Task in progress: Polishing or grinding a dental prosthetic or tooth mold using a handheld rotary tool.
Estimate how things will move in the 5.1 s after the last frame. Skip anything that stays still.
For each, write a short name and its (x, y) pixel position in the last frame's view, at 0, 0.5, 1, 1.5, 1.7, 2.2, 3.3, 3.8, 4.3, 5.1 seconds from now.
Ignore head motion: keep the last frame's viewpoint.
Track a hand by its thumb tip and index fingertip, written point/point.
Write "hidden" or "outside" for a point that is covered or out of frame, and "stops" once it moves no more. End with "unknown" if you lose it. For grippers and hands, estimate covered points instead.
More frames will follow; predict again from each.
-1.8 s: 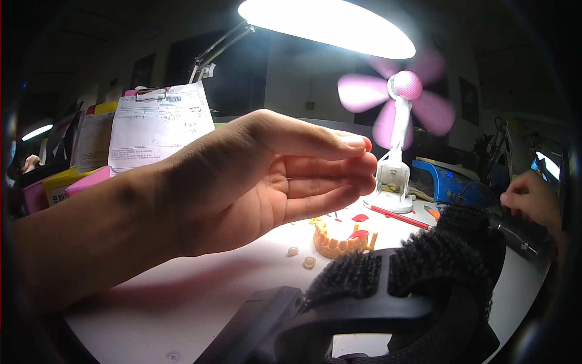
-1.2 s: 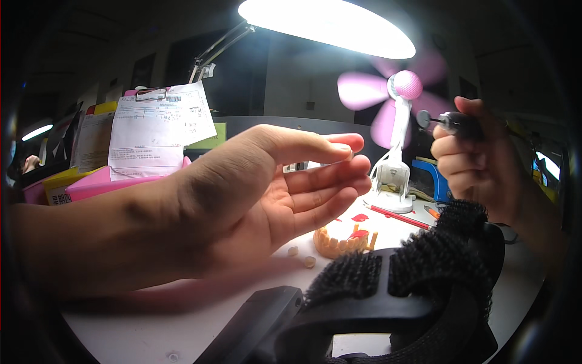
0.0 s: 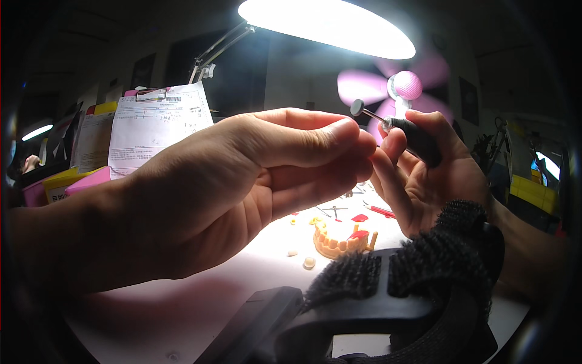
black handheld rotary tool: (411, 137) (415, 144) (414, 143) (416, 144) (415, 144) (417, 144) (418, 146) (416, 146) (416, 148) (506, 221)
right hand: (413, 107)/(373, 125) (412, 118)/(378, 134) (412, 116)/(376, 133) (415, 112)/(376, 131) (415, 115)/(378, 131) (416, 112)/(378, 131) (414, 120)/(383, 139) (411, 119)/(382, 133) (411, 118)/(381, 134) (504, 184)/(504, 210)

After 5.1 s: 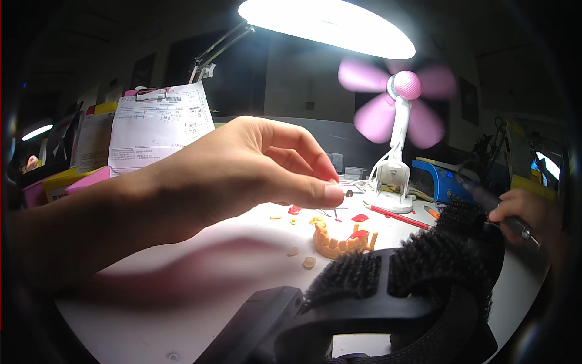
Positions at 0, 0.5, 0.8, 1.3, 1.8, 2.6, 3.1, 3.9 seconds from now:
black handheld rotary tool: (503, 215) (513, 232) (513, 232) (513, 232) hidden hidden hidden hidden
yellow dental arch model: (342, 242) (342, 242) (353, 242) (352, 240) (351, 240) (346, 193) (356, 201) (355, 184)
small white dental crown: (335, 183) hidden hidden hidden hidden hidden hidden (369, 154)
red articulating paper piece: (359, 235) (359, 235) (359, 235) (359, 235) (351, 232) (374, 224) stops
left hand: (339, 199)/(324, 188) (351, 244)/(327, 235) (353, 249)/(331, 237) (349, 244)/(326, 241) (341, 247)/(323, 241) (357, 154)/(365, 190) (370, 165)/(366, 192) (375, 155)/(361, 146)
right hand: (501, 177)/(501, 203) (500, 100)/(493, 109) unknown

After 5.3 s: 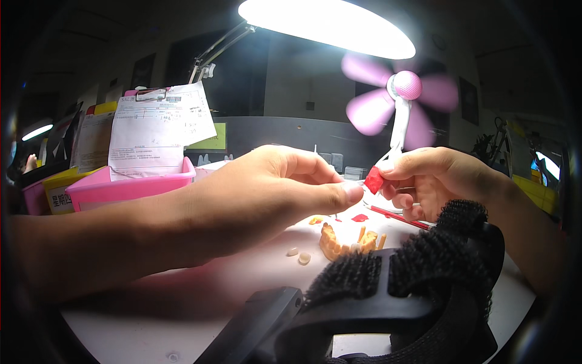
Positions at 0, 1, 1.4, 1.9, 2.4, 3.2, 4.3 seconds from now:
yellow dental arch model: (347, 244) (347, 244) (363, 244) (356, 248) (349, 252) (341, 248) (347, 252)
red articulating paper piece: (374, 180) (368, 215) (367, 227) (359, 233) (357, 232) (358, 232) (356, 239)
left hand: (369, 198)/(348, 208) (364, 231)/(346, 229) (342, 252)/(334, 243) (340, 249)/(325, 238) (348, 247)/(326, 241) (345, 242)/(326, 239) (337, 244)/(322, 244)
right hand: (386, 172)/(379, 189) (380, 235)/(388, 231) (377, 242)/(387, 240) (366, 244)/(374, 242) (365, 245)/(371, 242) (364, 242)/(372, 240) (367, 254)/(371, 246)

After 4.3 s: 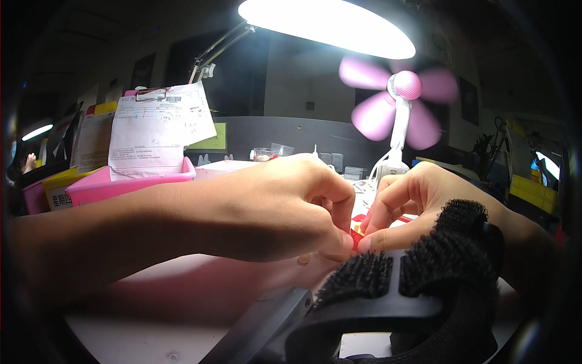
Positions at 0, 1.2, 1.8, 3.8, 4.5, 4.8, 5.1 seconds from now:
yellow dental arch model: (347, 253) (351, 253) (351, 253) (351, 253) (351, 256) (349, 254) (320, 222)
left hand: (338, 244)/(323, 244) (346, 256)/(329, 251) (344, 252)/(328, 247) (341, 257)/(319, 249) (351, 250)/(328, 245) (345, 253)/(325, 248) (337, 248)/(323, 238)
right hand: (368, 255)/(371, 247) (368, 255)/(370, 247) (370, 255)/(372, 248) (368, 254)/(369, 248) (368, 257)/(370, 249) (366, 251)/(367, 247) (363, 244)/(361, 236)

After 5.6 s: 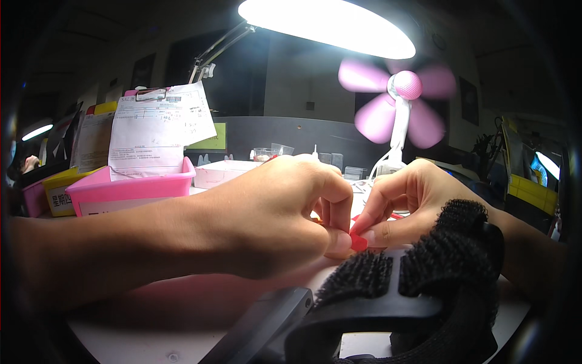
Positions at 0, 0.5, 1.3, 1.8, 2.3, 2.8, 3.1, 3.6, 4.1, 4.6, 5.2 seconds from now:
black handheld rotary tool: hidden hidden hidden (518, 235) (455, 93) (423, 128) (424, 142) (417, 145) stops
yellow dental arch model: (342, 253) (321, 221) (343, 240) stops
small white dental crown: hidden hidden (366, 168) (361, 156) hidden hidden hidden (354, 132) (357, 131) (359, 133) (363, 131)
red articulating paper piece: (358, 243) (356, 241) (340, 252) stops
left hand: (341, 256)/(326, 243) (342, 251)/(330, 239) (353, 162)/(357, 169) (347, 148)/(347, 152) (340, 163)/(347, 157) (338, 149)/(353, 143) (338, 143)/(353, 143) (333, 144)/(349, 135) (339, 138)/(353, 134) (345, 141)/(356, 134) (349, 136)/(360, 133)
right hand: (363, 247)/(362, 238) (367, 246)/(358, 237) (395, 172)/(390, 181) (516, 218)/(519, 233) (458, 69)/(459, 105) (428, 104)/(401, 118) (424, 115)/(396, 132) (413, 118)/(379, 135) (413, 120)/(380, 136) (416, 116)/(380, 135) (415, 123)/(383, 138)

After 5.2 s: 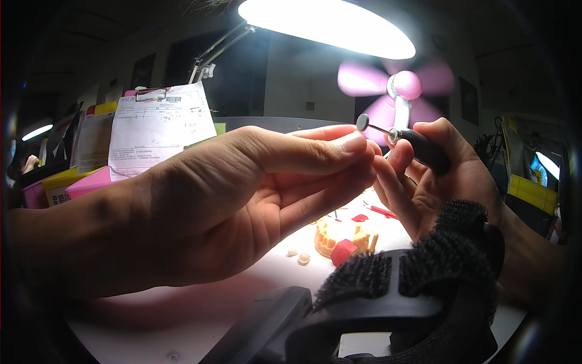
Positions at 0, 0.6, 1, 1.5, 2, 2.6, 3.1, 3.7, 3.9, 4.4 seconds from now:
black handheld rotary tool: (420, 147) (420, 150) (423, 150) (420, 149) (422, 151) (417, 152) (428, 141) (520, 241) (520, 241) hidden
small white dental crown: (361, 133) (360, 137) (362, 135) (359, 135) (362, 137) (356, 140) (357, 140) (325, 199) (320, 225) (324, 231)
left hand: (346, 139)/(358, 134) (339, 144)/(353, 140) (345, 140)/(358, 139) (341, 138)/(354, 140) (344, 132)/(355, 144) (343, 143)/(349, 151) (349, 143)/(352, 145) (335, 208)/(329, 188) (325, 246)/(321, 226) (324, 249)/(327, 233)
right hand: (415, 123)/(382, 138) (415, 124)/(382, 140) (418, 120)/(382, 139) (413, 120)/(379, 141) (415, 122)/(379, 144) (412, 124)/(378, 146) (424, 115)/(401, 134) (497, 212)/(499, 218) (496, 222)/(505, 209) (347, 251)/(329, 237)

